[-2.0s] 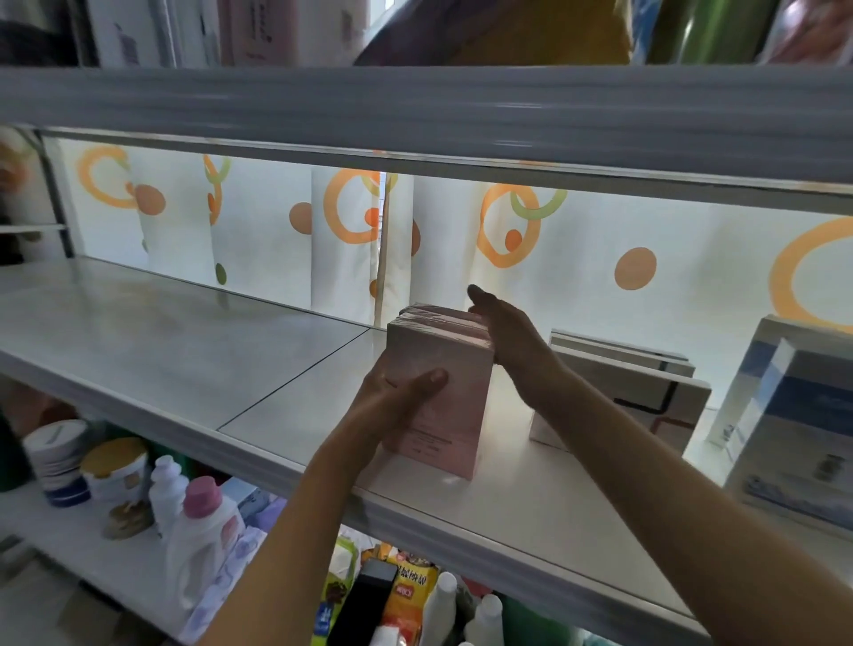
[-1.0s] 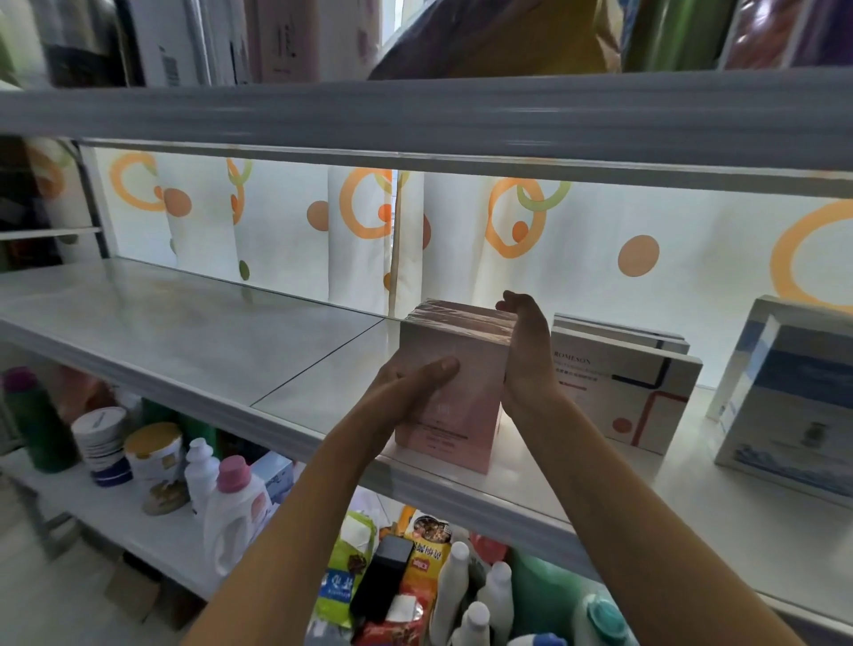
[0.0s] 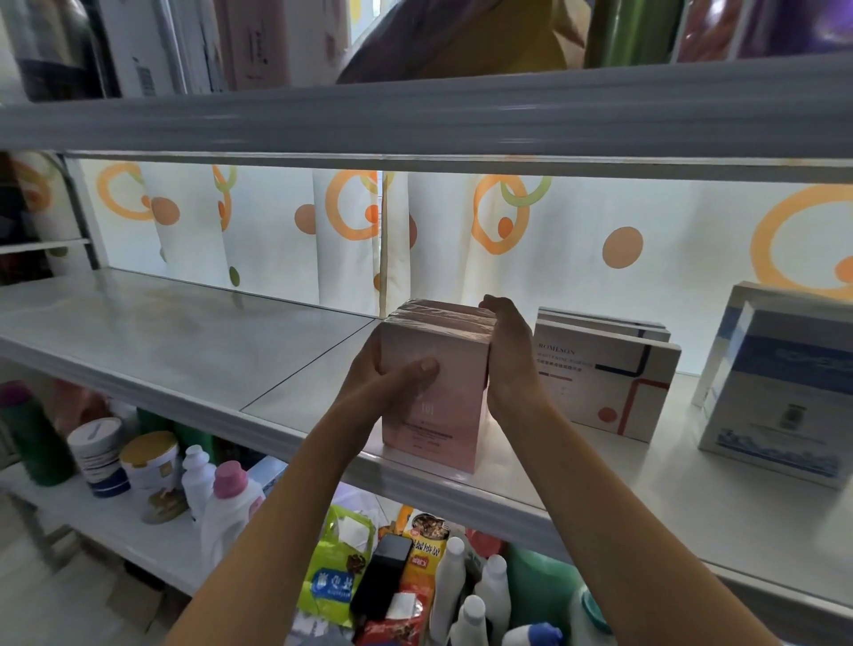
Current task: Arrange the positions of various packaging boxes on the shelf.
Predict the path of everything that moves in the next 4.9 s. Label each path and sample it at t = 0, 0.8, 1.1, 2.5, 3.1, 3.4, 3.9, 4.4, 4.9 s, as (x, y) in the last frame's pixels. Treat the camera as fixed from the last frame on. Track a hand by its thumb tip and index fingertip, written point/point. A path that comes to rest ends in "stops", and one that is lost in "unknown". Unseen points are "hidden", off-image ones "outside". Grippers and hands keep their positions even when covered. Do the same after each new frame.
stack of pink boxes: (435, 390) (477, 402) stops
stack of white boxes with red and navy lines: (600, 378) (600, 378) (600, 378) (583, 373) (598, 414) (583, 423) stops
left hand: (441, 360)/(419, 324) (459, 340)/(406, 269) (529, 342)/(512, 275) (580, 407)/(548, 367) (598, 449)/(529, 383) (577, 474)/(517, 402) (566, 470)/(514, 401) (568, 466)/(519, 407) (588, 471)/(522, 405)
right hand: (483, 301)/(475, 311) (516, 296)/(518, 288) (556, 299)/(568, 278) (609, 373)/(596, 328) (631, 411)/(602, 354) (606, 429)/(576, 359) (578, 411)/(580, 366) (707, 333)/(663, 341) (710, 398)/(640, 397)

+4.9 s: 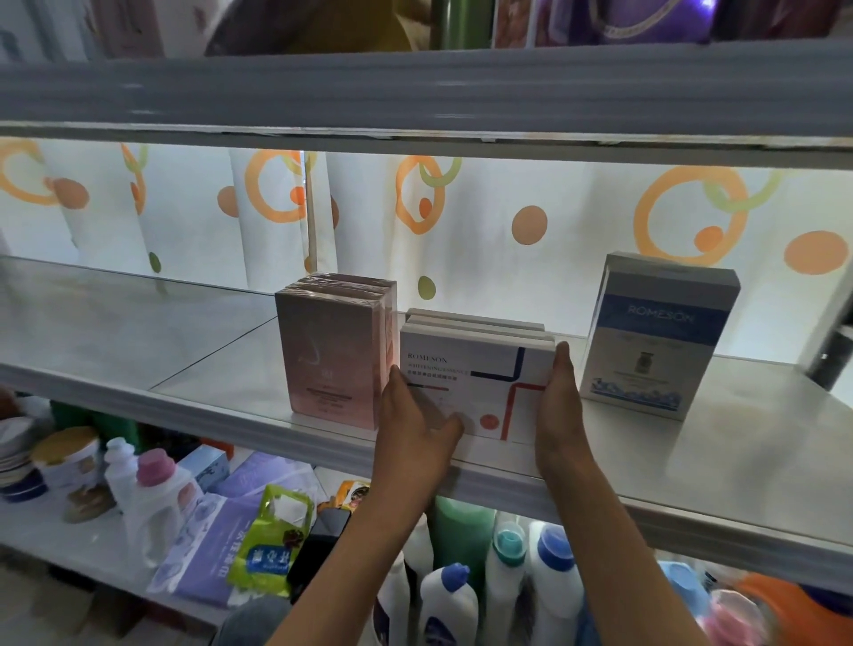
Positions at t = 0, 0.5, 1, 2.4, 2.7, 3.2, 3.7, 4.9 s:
stack of white boxes with red and navy lines: (476, 382) (474, 382) (473, 385) (481, 392) (479, 406) (477, 396) (475, 392) (462, 391)
left hand: (467, 417)/(416, 365) (455, 423)/(411, 368) (453, 435)/(405, 359) (522, 373)/(505, 328) (524, 387)/(510, 327) (436, 443)/(426, 384) (440, 437)/(402, 373) (541, 455)/(530, 375)
right hand: (564, 347)/(510, 350) (563, 351)/(509, 358) (566, 354)/(512, 352) (527, 406)/(517, 355) (507, 433)/(524, 365) (499, 432)/(517, 374) (499, 429)/(510, 375) (629, 381)/(641, 356)

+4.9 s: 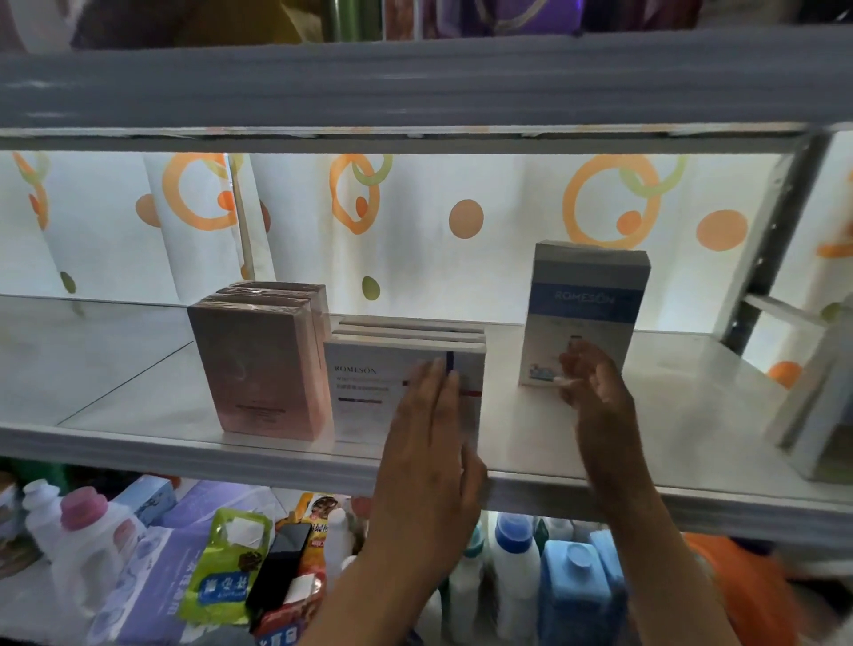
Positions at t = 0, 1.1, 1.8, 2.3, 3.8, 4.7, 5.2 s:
blue and white Romeson boxes: (584, 317) (581, 316) (587, 325) (610, 333) (591, 371) (570, 370) (568, 368)
left hand: (473, 447)/(456, 369) (596, 319)/(536, 315) (628, 335)/(542, 309) (625, 347)/(572, 323) (554, 432)/(549, 390) (542, 431)/(533, 387) (539, 426)/(527, 390)
right hand: (555, 365)/(566, 340) (642, 278)/(619, 283) (623, 287)/(598, 298) (643, 320)/(626, 330) (659, 373)/(613, 370) (642, 371)/(594, 369) (642, 369)/(589, 368)

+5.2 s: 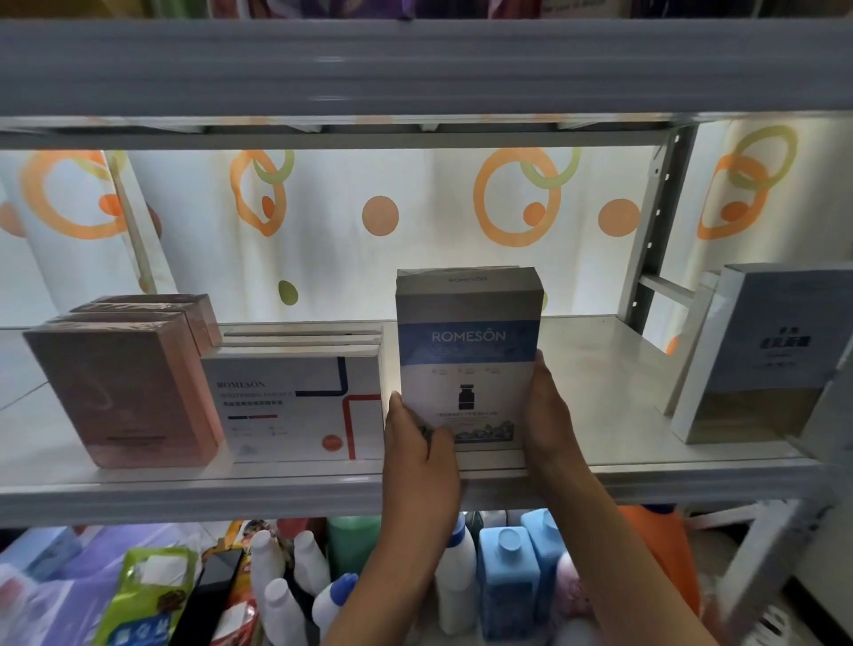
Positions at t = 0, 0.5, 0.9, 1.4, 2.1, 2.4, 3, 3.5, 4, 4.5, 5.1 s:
grey and gold face mask box: (770, 354) (770, 354) (770, 354) (770, 354) (755, 357) (726, 371) (666, 362) (629, 356) (615, 356) stops
left hand: (441, 422)/(429, 386) (452, 442)/(420, 380) (489, 425)/(439, 357) (673, 401)/(634, 342) (764, 379)/(712, 355) (738, 399)/(689, 359) (636, 404)/(633, 370) (620, 433)/(584, 372) (617, 432)/(546, 371) (609, 434)/(545, 376) (604, 451)/(544, 388)
right hand: (536, 355)/(491, 358) (537, 357)/(493, 363) (546, 354)/(509, 352) (730, 406)/(702, 396) (781, 427)/(780, 404) (747, 409)/(789, 378) (670, 398)/(673, 366) (628, 391)/(640, 361) (614, 396)/(626, 363) (616, 398)/(626, 366) (623, 397)/(634, 366)

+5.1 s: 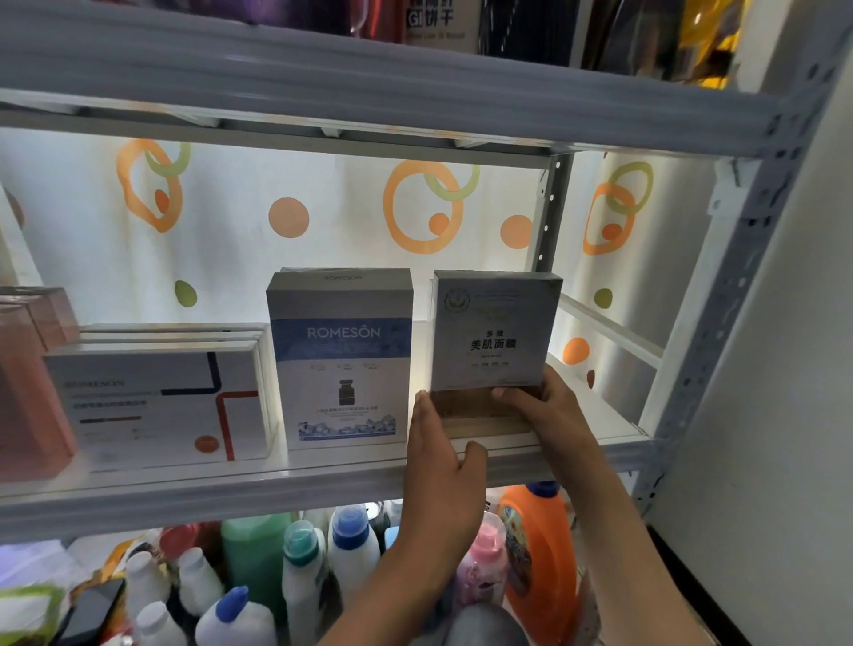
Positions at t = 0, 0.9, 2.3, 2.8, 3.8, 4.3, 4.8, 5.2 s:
stack of pink boxes: (24, 386) (24, 386) (38, 396) (18, 403) outside stops
stack of white boxes with red and navy lines: (163, 401) (163, 401) (163, 401) (163, 401) (163, 401) (201, 407) (204, 409) (198, 415)
left hand: (471, 437)/(423, 381) (303, 467)/(276, 387) outside outside outside (126, 380)/(145, 300) (136, 381)/(154, 324) (130, 382)/(136, 348)
right hand: (491, 388)/(507, 361) (335, 406)/(333, 395) outside outside (68, 374)/(135, 329) (152, 413)/(174, 355) (171, 402)/(182, 362) (168, 407)/(179, 366)

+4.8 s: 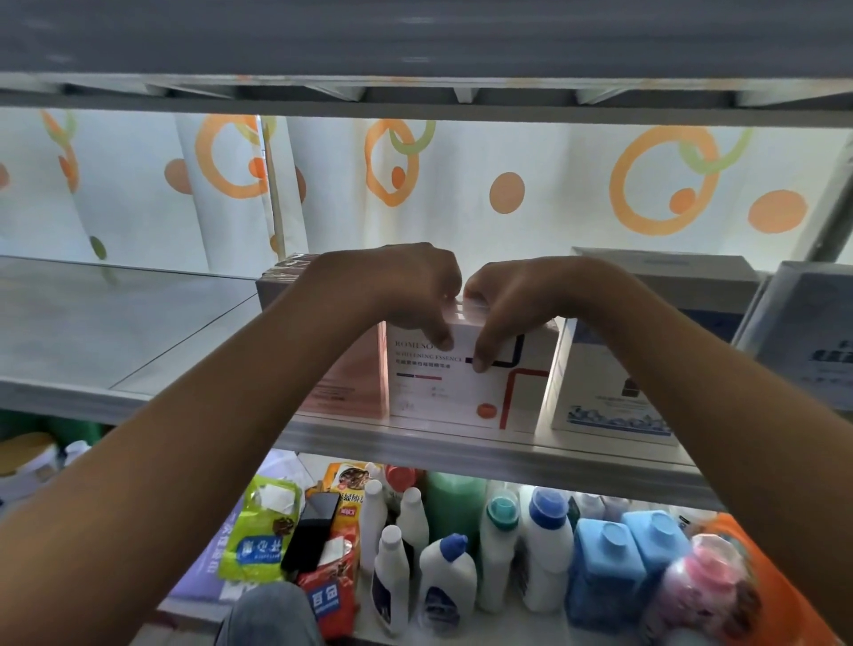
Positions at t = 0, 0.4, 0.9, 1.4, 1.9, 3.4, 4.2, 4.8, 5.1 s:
grey and gold face mask box: (809, 340) (809, 340) (809, 340) (809, 340) (809, 340) (809, 340) (809, 340) (806, 371) (783, 369)
left hand: (456, 344)/(455, 293) (456, 345)/(448, 315) (460, 358)/(449, 316) (473, 368)/(466, 290) (544, 384)/(526, 270) (672, 347)/(653, 282) (819, 317)/(827, 192) outside outside/(826, 304)
right hand: (478, 367)/(473, 330) (479, 372)/(472, 334) (472, 375)/(472, 334) (479, 345)/(474, 269) (536, 297)/(540, 200) (662, 427)/(657, 418) (667, 434)/(662, 424) (826, 439)/(848, 426) (821, 406)/outside

